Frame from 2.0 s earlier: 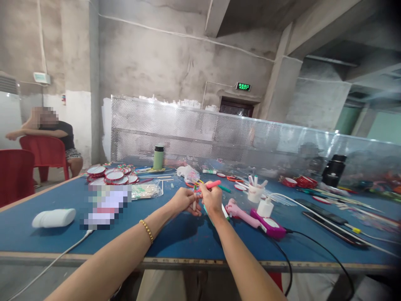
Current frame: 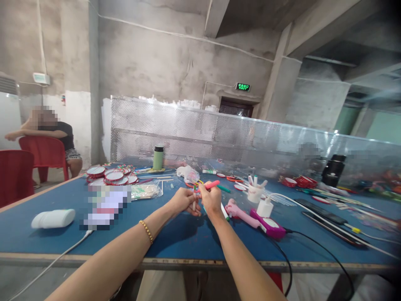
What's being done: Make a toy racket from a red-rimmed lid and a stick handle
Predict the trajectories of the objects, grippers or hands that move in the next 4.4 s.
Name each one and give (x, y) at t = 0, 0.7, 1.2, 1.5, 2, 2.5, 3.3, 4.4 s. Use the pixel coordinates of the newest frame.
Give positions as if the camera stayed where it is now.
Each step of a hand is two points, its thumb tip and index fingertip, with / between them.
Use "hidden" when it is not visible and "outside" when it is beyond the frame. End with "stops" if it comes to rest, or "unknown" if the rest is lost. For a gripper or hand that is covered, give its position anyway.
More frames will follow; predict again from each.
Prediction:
pink marker pen: (210, 186) (210, 185) (210, 185) (210, 185) (220, 185) (214, 197) (216, 205) (210, 204)
thin green-tipped wooden stick: (194, 201) (194, 200) (194, 200) (194, 200) (196, 201) (186, 204) (186, 207) (186, 217)
left hand: (204, 195)/(198, 202) (203, 196)/(198, 202) (203, 195)/(198, 202) (204, 195)/(200, 202) (204, 199)/(200, 204) (190, 209)/(192, 213) (192, 215)/(193, 218) (198, 219)/(196, 223)
right hand: (200, 184)/(202, 191) (201, 183)/(203, 191) (201, 183)/(203, 190) (201, 183)/(203, 190) (209, 177)/(207, 183) (201, 190)/(200, 196) (204, 198)/(202, 201) (200, 199)/(199, 208)

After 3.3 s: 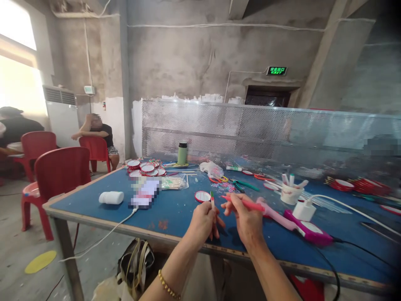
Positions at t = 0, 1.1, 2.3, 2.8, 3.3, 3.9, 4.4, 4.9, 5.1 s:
pink marker pen: (244, 201) (237, 200) (233, 201) stops
thin green-tipped wooden stick: (212, 201) (213, 210) stops
left hand: (219, 209)/(219, 212) (225, 213)/(223, 217) (224, 213)/(221, 221) stops
right hand: (232, 194)/(228, 197) (227, 194)/(226, 204) (221, 197)/(221, 206) stops

